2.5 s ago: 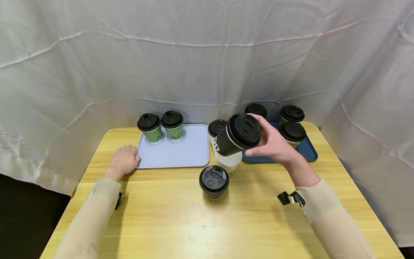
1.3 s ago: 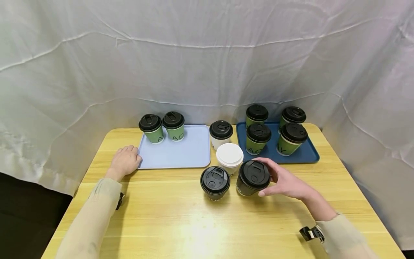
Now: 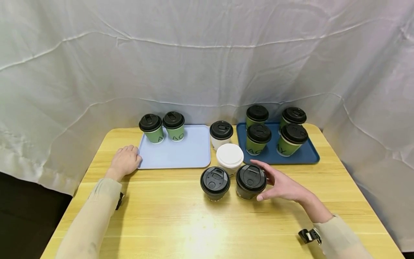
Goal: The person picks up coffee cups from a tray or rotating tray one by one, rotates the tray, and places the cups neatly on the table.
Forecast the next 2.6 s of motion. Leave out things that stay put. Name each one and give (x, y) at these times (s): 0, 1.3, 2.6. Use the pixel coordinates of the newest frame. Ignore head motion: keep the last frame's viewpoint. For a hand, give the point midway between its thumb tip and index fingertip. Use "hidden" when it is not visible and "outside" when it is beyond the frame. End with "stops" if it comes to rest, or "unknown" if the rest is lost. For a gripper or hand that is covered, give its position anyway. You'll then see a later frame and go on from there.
right hand: (255, 177) (237, 121) (190, 110)

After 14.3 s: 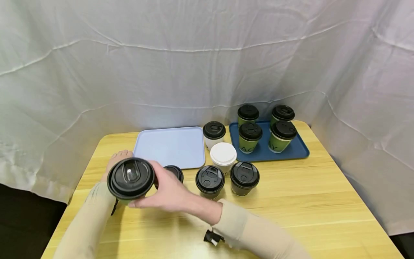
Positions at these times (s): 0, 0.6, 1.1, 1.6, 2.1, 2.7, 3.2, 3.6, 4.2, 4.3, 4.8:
green coffee cup with black lid: (131, 181) (134, 201) (139, 199) stops
right hand: (135, 183) (137, 201) (142, 200) (143, 200) (145, 201) (157, 206) (195, 190) (237, 168) (269, 148) (271, 145) (267, 141)

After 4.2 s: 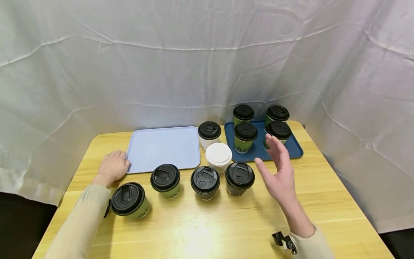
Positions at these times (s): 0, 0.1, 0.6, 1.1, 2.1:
right hand: (264, 148) (266, 146) (262, 141) (257, 138) (248, 136)

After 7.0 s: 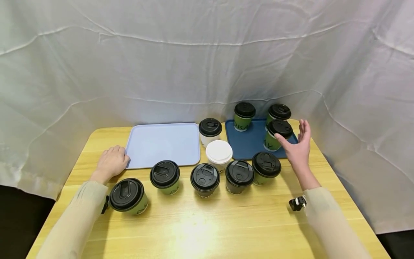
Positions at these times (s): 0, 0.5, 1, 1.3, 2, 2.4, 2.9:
green coffee cup with black lid: (278, 135) (278, 135) (278, 135) (277, 136) (282, 132) (286, 131) (293, 141)
right hand: (293, 127) (285, 128) (282, 132) (280, 132) (282, 130) (287, 130) (291, 140)

